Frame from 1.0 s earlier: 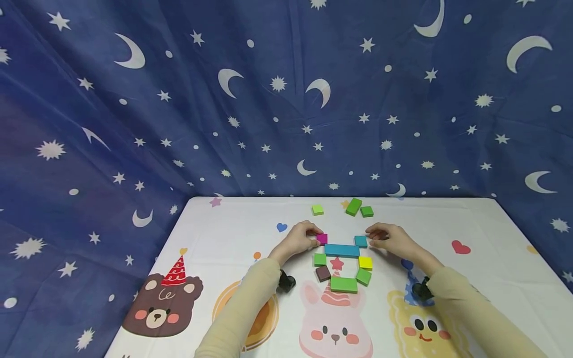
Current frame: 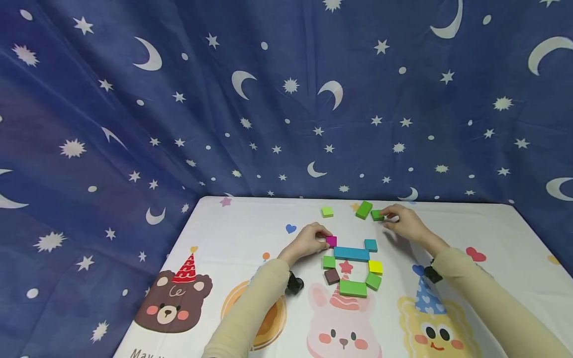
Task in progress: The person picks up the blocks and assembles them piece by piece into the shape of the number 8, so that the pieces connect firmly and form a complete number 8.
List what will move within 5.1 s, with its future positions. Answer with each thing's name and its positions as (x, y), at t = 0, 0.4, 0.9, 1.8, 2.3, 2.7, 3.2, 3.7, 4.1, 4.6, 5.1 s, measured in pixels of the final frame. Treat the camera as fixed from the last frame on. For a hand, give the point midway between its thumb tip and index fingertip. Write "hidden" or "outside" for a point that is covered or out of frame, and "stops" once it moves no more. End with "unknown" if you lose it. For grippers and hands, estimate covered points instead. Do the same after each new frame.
small green square block: (377, 215) (377, 215) (377, 214) (377, 215) (378, 216) (377, 218) (375, 221) (373, 223) (370, 225) (367, 229) (366, 231)
right hand: (381, 219) (379, 213) (377, 213) (378, 215) (379, 216) (378, 217) (376, 219) (374, 221) (371, 224) (368, 228) (367, 230)

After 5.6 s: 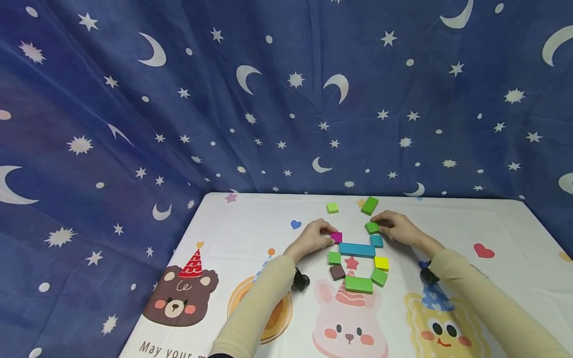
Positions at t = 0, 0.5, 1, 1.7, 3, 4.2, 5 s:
left hand: (334, 237) (335, 237) (335, 237) (335, 236) (326, 220) (328, 202) (330, 207)

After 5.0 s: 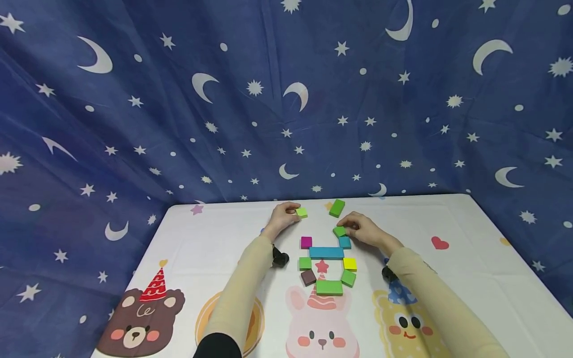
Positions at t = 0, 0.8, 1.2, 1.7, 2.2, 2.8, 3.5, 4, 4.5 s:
small lime square block: (302, 213) (302, 214) (302, 215) (300, 218) (301, 221) (305, 227) (308, 229) stops
left hand: (299, 212) (300, 214) (299, 215) (299, 217) (299, 220) (303, 226) stops

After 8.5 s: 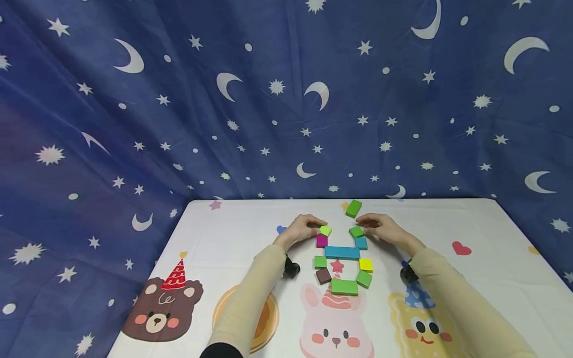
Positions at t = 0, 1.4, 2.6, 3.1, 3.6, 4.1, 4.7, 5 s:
green rectangular block: (354, 208) (353, 210) (352, 211) (352, 212) (354, 215) (354, 216) (348, 216) (344, 217)
right hand: (359, 225) (355, 207) (352, 209) (352, 212) (354, 216) (351, 216) (346, 216) (341, 217)

